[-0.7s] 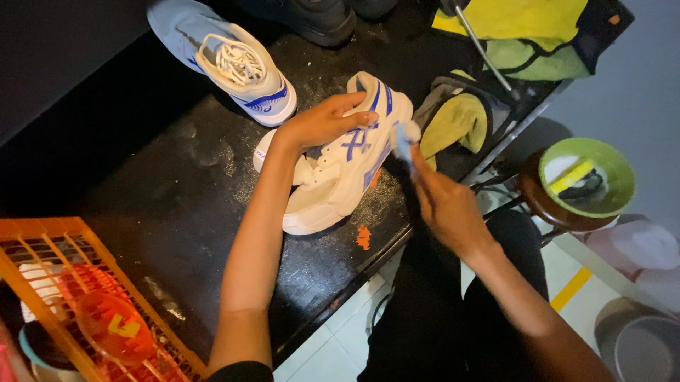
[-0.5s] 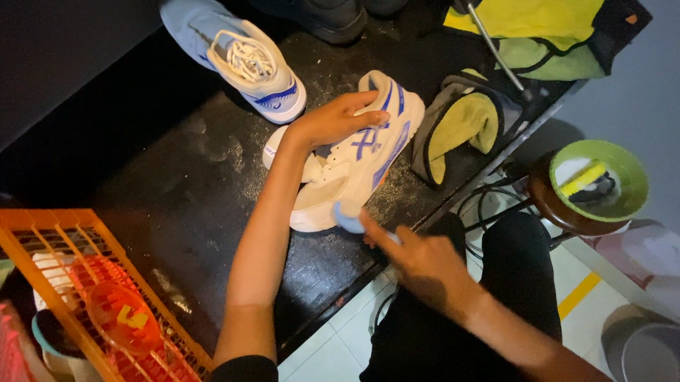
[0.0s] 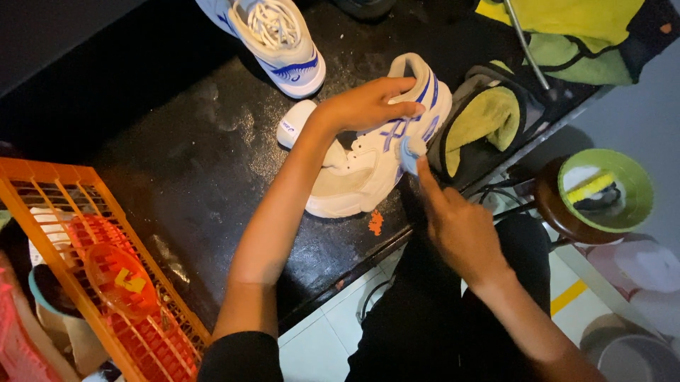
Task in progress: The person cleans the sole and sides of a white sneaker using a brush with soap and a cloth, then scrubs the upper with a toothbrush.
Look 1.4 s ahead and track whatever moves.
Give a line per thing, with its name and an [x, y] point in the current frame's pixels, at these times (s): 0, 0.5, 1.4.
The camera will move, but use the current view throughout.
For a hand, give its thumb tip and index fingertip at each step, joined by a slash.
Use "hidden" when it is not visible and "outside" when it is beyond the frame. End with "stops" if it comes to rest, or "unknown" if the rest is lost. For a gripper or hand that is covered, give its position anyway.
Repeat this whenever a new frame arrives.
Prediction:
light blue scrub brush: [412, 156] [381, 188] [396, 173]
right hand: [431, 205]/[416, 160] [419, 224]/[394, 190] [423, 214]/[406, 179]

